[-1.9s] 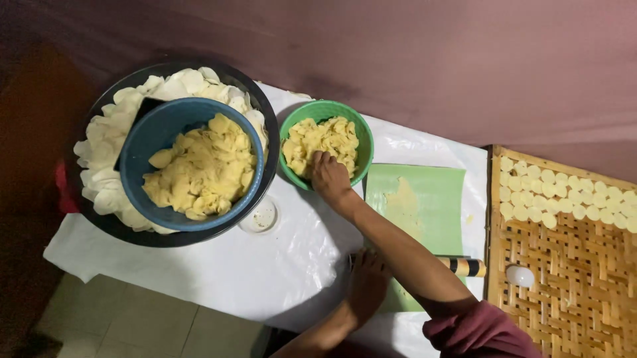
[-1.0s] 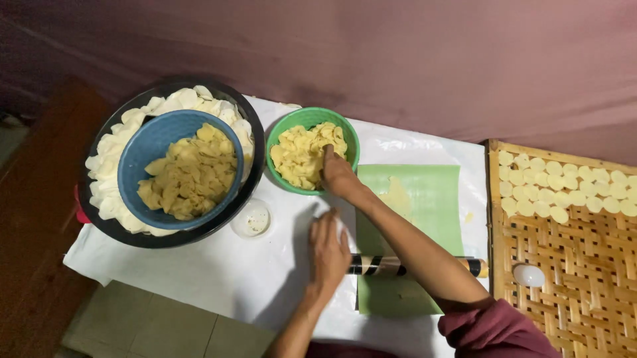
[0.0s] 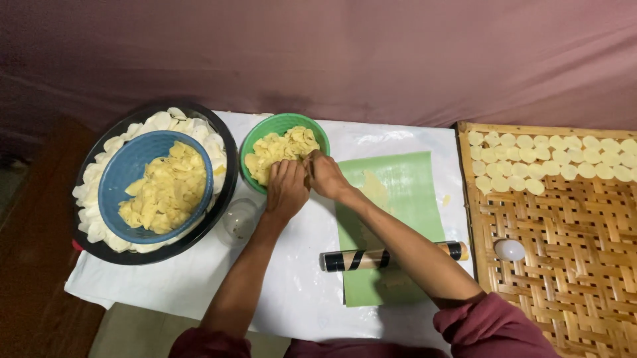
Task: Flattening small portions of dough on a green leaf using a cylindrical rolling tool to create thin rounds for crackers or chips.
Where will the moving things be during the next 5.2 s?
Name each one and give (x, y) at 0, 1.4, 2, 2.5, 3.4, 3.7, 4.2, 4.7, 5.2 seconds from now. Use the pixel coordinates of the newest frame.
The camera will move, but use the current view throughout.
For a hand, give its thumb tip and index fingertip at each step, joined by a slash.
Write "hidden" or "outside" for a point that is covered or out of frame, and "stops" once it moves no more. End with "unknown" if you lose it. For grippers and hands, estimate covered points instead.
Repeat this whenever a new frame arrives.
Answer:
wooden rolling pin with black stripes: (394, 257) (357, 216) (380, 253) (382, 261) (378, 231) (378, 249) (378, 242) (377, 208) (374, 228)
small piece of yellow dough: (308, 163) (386, 258) (369, 276) (366, 272) (363, 263) stops
left hand: (304, 171)/(302, 175) (339, 254)/(322, 253) (353, 283)/(345, 253) (359, 283)/(357, 262) (357, 233)/(336, 209) (368, 265)/(349, 236) (359, 259)/(352, 238) (359, 211)/(343, 188) (361, 233)/(349, 210)
right hand: (308, 170)/(310, 164) (384, 259)/(384, 263) (369, 281)/(373, 278) (376, 261)/(378, 242) (370, 226)/(381, 200) (377, 255)/(387, 228) (379, 256)/(385, 231) (374, 200)/(389, 177) (383, 213)/(399, 192)

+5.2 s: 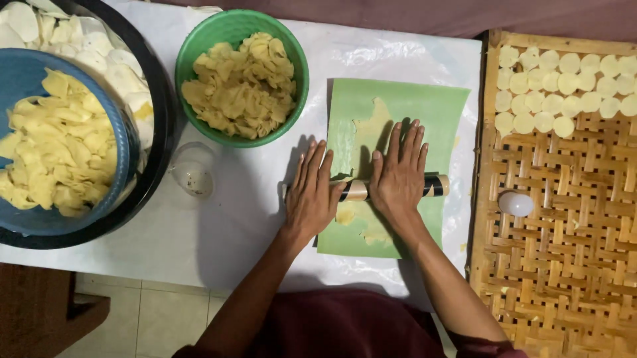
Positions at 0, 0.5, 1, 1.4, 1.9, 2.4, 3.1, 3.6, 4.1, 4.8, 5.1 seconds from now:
wooden rolling pin with black stripes: (366, 189) (367, 172) (375, 148) (386, 150) (374, 209) (377, 180) (379, 175) (383, 170) (384, 163) (387, 172) (389, 186)
left hand: (347, 181)/(332, 151) (343, 182)/(340, 156) (357, 124)/(341, 94) (346, 155)/(354, 131) (344, 219)/(348, 197) (352, 159)/(342, 127) (356, 147)/(340, 113) (353, 182)/(354, 157) (357, 131)/(356, 99) (358, 165)/(348, 133) (361, 187)/(352, 155)
right hand: (375, 152)/(399, 123) (369, 179)/(376, 153) (375, 119)/(388, 89) (400, 115)/(416, 90) (369, 213)/(378, 190) (373, 161)/(386, 132) (370, 151)/(392, 119) (385, 150)/(412, 124) (386, 147)/(408, 119) (383, 176)/(399, 149) (387, 199)/(400, 172)

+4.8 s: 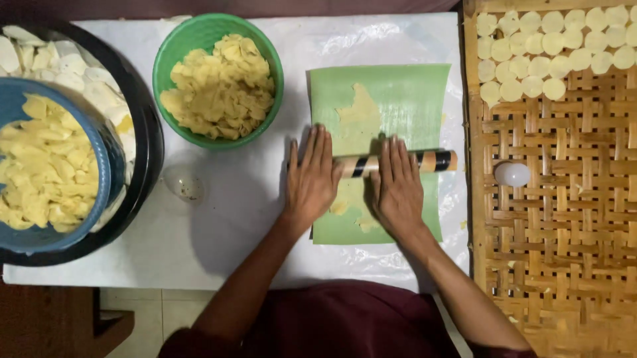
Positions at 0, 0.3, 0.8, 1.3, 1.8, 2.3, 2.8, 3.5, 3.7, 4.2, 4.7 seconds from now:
wooden rolling pin with black stripes: (373, 165) (377, 179) (375, 194) (373, 218) (380, 233) (377, 187) (379, 211) (381, 247) (378, 248) (352, 242) (340, 236)
green leaf mat: (376, 152) (376, 152) (376, 152) (376, 152) (376, 152) (375, 132) stops
thin flattened dough sheet: (356, 146) (356, 146) (356, 146) (356, 146) (356, 146) (356, 132) (349, 157) stops
left hand: (344, 162)/(329, 132) (349, 183)/(335, 152) (333, 162)/(310, 132) (336, 221)/(321, 191) (333, 244)/(337, 220) (344, 174)/(335, 150) (336, 211)/(324, 182) (338, 260)/(332, 251) (336, 258)/(331, 245) (302, 258)/(304, 239) (306, 255)/(304, 233)
right hand: (370, 170)/(383, 141) (377, 192)/(386, 163) (367, 152)/(399, 116) (372, 220)/(388, 188) (373, 258)/(391, 216) (378, 151)/(395, 133) (385, 203)/(398, 173) (395, 267)/(402, 245) (396, 254)/(397, 235) (281, 131)/(282, 107) (278, 97)/(278, 99)

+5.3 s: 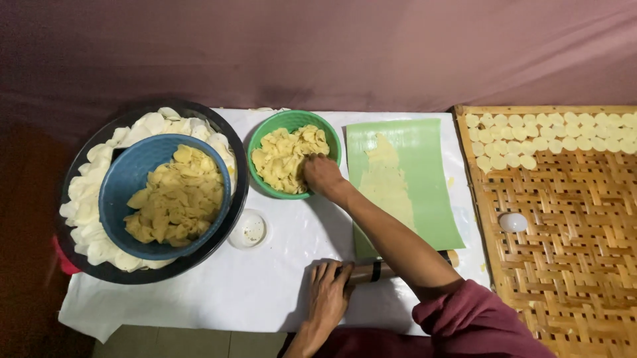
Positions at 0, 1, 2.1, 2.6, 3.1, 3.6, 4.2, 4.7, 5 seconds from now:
wooden rolling pin with black stripes: (388, 268) (382, 275) (397, 244) (392, 225) (387, 210) (386, 204) (389, 213) (389, 220) (390, 234)
left hand: (350, 284)/(352, 264) (353, 293)/(353, 271) (356, 257)/(369, 236) (373, 236)/(368, 216) (364, 190)/(355, 169) (363, 184)/(349, 164) (369, 211)/(356, 190) (369, 194)/(356, 174) (366, 220)/(355, 195)
right hand: (304, 174)/(309, 172) (360, 186)/(354, 170) (406, 230)/(415, 236) (397, 223)/(402, 201) (392, 186)/(397, 165) (383, 178)/(395, 155) (395, 204)/(405, 180) (399, 186)/(414, 167) (405, 214)/(415, 190)

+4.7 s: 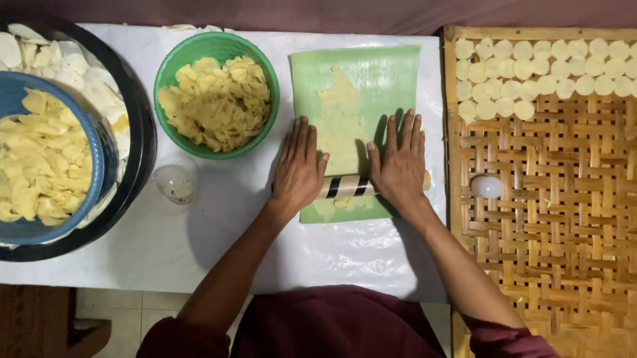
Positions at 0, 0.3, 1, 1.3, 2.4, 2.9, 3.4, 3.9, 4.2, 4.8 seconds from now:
wooden rolling pin with black stripes: (352, 186) (352, 202) (357, 227) (355, 206) (359, 246) (360, 264) (361, 268) (364, 272) stops
left hand: (329, 153)/(315, 126) (324, 184)/(312, 153) (332, 243)/(326, 219) (330, 203)/(317, 175) (331, 256)/(318, 231) (323, 273)/(326, 264) stops
right hand: (368, 144)/(392, 117) (374, 179)/(390, 149) (388, 235)/(397, 212) (382, 201)/(391, 178) (378, 250)/(389, 223) (359, 235)/(356, 224) (356, 238)/(359, 226) (355, 247)/(358, 235) (357, 243)/(361, 231) (341, 222)/(344, 215)

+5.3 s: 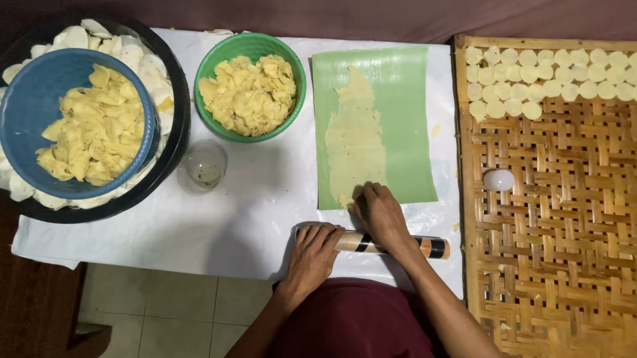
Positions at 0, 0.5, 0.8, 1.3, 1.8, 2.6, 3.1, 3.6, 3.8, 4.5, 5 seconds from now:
wooden rolling pin with black stripes: (372, 243) (374, 243) (372, 243) (373, 245) (380, 238) (366, 185) (362, 190) (361, 213) (361, 224) (366, 244) (368, 251)
green leaf mat: (372, 127) (372, 127) (372, 127) (372, 127) (372, 127) (370, 115) (367, 120) (374, 128) stops
thin flattened dough sheet: (354, 137) (354, 137) (354, 137) (354, 137) (354, 137) (354, 119) (352, 122) (357, 139) stops
left hand: (337, 250)/(344, 232) (339, 250)/(345, 232) (334, 244)/(344, 229) (337, 250)/(344, 232) (338, 241)/(346, 223) (341, 168)/(335, 143) (340, 153)/(328, 127) (336, 203)/(323, 174) (339, 224)/(320, 194) (329, 251)/(329, 237) (331, 252)/(332, 239)
right hand: (352, 209)/(359, 199) (351, 200)/(355, 200) (367, 207)/(356, 201) (356, 204)/(358, 202) (368, 194)/(370, 191) (375, 160)/(392, 132) (371, 178)/(380, 147) (371, 220)/(383, 194) (371, 235)/(381, 209) (354, 237)/(360, 241) (369, 222)/(370, 220)

